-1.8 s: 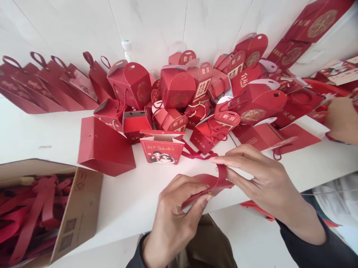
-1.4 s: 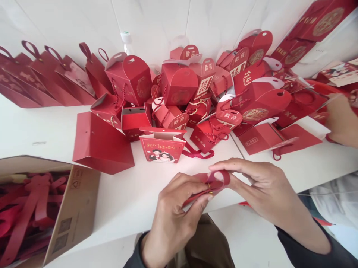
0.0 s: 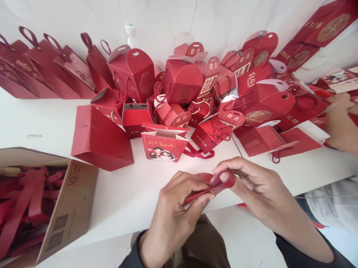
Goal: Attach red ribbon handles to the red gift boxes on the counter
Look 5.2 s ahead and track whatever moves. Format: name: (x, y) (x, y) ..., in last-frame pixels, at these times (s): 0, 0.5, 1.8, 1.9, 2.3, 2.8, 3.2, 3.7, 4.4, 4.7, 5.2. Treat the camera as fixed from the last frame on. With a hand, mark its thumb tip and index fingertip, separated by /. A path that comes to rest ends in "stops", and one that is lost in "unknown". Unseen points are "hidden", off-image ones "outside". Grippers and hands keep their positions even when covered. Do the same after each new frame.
red ribbon handle: (225, 180) (227, 186) (228, 192) (228, 192) (229, 196) (229, 195) (229, 191) (227, 190) (228, 191) (227, 188) (226, 191)
left hand: (214, 194)/(215, 192) (214, 195)/(220, 193) (214, 197)/(216, 193) (214, 196)/(212, 193) (212, 195)/(210, 184) (213, 194)/(211, 187) (214, 194)/(212, 189) (212, 193)/(212, 184) (213, 194)/(211, 187) (214, 195)/(212, 190) (212, 195)/(209, 193)
right hand: (221, 174)/(215, 177) (217, 178)/(213, 180) (212, 189)/(208, 189) (213, 190)/(208, 190) (215, 195)/(210, 194) (219, 192)/(213, 190) (216, 187)/(212, 186) (215, 185)/(211, 186) (215, 188)/(212, 187) (214, 182)/(211, 185) (215, 187)/(209, 190)

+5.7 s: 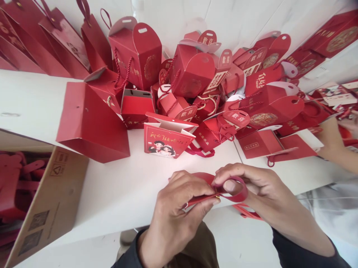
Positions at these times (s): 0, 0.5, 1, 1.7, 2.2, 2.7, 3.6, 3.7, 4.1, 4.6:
red ribbon handle: (233, 190) (232, 190) (233, 193) (233, 191) (234, 195) (230, 204) (227, 208) (226, 209) (222, 206) (224, 197)
left hand: (219, 198)/(220, 198) (219, 201)/(219, 197) (218, 201)/(219, 197) (219, 200)/(220, 195) (218, 201)/(215, 197) (216, 196)/(213, 195) (210, 198)/(209, 196) (211, 198)/(210, 197) (208, 197)/(209, 195) (208, 196)/(208, 196)
right hand: (220, 183)/(213, 187) (219, 181)/(212, 183) (219, 188)/(214, 191) (220, 185)/(215, 191) (222, 193)/(217, 197) (220, 203)/(216, 194) (218, 209)/(211, 190) (216, 209)/(208, 187) (215, 206)/(209, 189) (223, 201)/(215, 191)

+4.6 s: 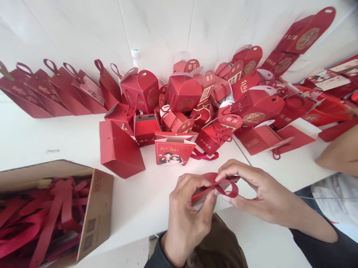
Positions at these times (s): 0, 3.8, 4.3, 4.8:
red tapered gift box: (211, 185) hidden outside outside
red ribbon handle: (227, 188) hidden outside outside

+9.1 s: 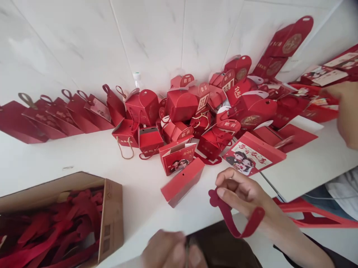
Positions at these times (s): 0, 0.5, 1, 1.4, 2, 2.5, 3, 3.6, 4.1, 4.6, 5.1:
red tapered gift box: (182, 182) (182, 182) (182, 182) (182, 182) (182, 182) (186, 181) (187, 178) (184, 182) (182, 187) (194, 189) (196, 193)
red ribbon handle: (234, 227) (239, 205) (230, 188) (234, 189) (237, 195) (240, 190) (208, 186) (197, 182) (191, 177) (199, 183) (215, 197)
small gold fastener: hidden hidden (222, 198) (232, 200) (235, 208) hidden hidden (186, 180) (186, 180) (198, 196) hidden
left hand: (187, 228)/(183, 230) (217, 205)/(223, 200) (220, 199)/(219, 198) (219, 203)/(228, 197) (223, 211)/(229, 211) (174, 193)/(167, 180) (177, 193)/(177, 185) (178, 189)/(181, 182) (183, 191)/(184, 184) (200, 196)/(199, 195) (206, 204)/(207, 206)
right hand: (216, 187)/(219, 190) (227, 191)/(218, 196) (225, 194)/(226, 200) (232, 196)/(232, 204) (235, 204)/(234, 210) (220, 197)/(222, 195) (204, 192)/(201, 193) (198, 181)/(196, 189) (193, 179)/(195, 182) (209, 176)/(197, 162) (209, 185)/(198, 186)

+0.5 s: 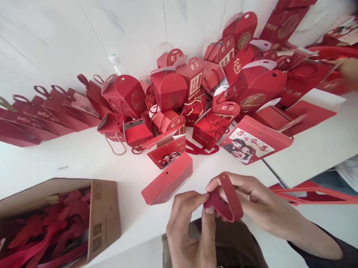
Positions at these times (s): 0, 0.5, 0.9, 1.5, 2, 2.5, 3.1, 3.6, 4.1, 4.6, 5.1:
red tapered gift box: (168, 179) (168, 179) (168, 179) (168, 179) (172, 180) (173, 175) (170, 181) (168, 186) (180, 188) (182, 193) (184, 195)
red ribbon handle: (228, 205) (220, 185) (225, 186) (227, 193) (228, 192) (194, 186) (182, 182) (174, 176) (184, 183) (198, 200) (199, 205)
small gold fastener: hidden (212, 196) (221, 199) (223, 209) hidden hidden (170, 181) (169, 180) (182, 197) hidden hidden
left hand: (205, 204)/(211, 200) (208, 197)/(208, 196) (206, 202)/(216, 196) (212, 209)/(217, 211) (159, 193)/(148, 182) (163, 192)/(159, 187) (162, 189)/(164, 183) (167, 192)/(167, 186) (185, 197)/(182, 197) (190, 207)/(190, 210) (194, 213)/(192, 215)
right hand: (216, 190)/(207, 194) (214, 192)/(215, 198) (221, 195)/(222, 202) (223, 205)/(223, 209) (206, 199)/(207, 197) (191, 192)/(184, 195) (182, 181)/(180, 190) (177, 179)/(178, 182) (194, 176)/(180, 160) (193, 186)/(179, 190) (193, 197)/(178, 194)

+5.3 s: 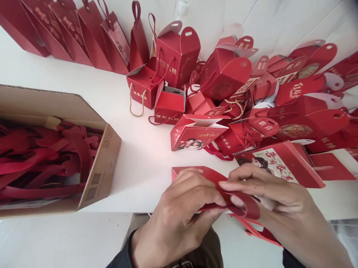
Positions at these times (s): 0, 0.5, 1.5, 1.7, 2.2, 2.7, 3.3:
left hand: (225, 208)/(231, 208) (226, 204)/(228, 204) (221, 202)/(232, 197) (221, 203)/(226, 200) (219, 199)/(225, 195) (219, 199)/(228, 198) (219, 199)/(230, 198)
right hand: (228, 194)/(219, 184) (231, 191)/(227, 191) (241, 201)/(232, 197) (231, 204)/(224, 193) (230, 208)/(223, 191) (231, 205)/(221, 188) (232, 203)/(224, 191)

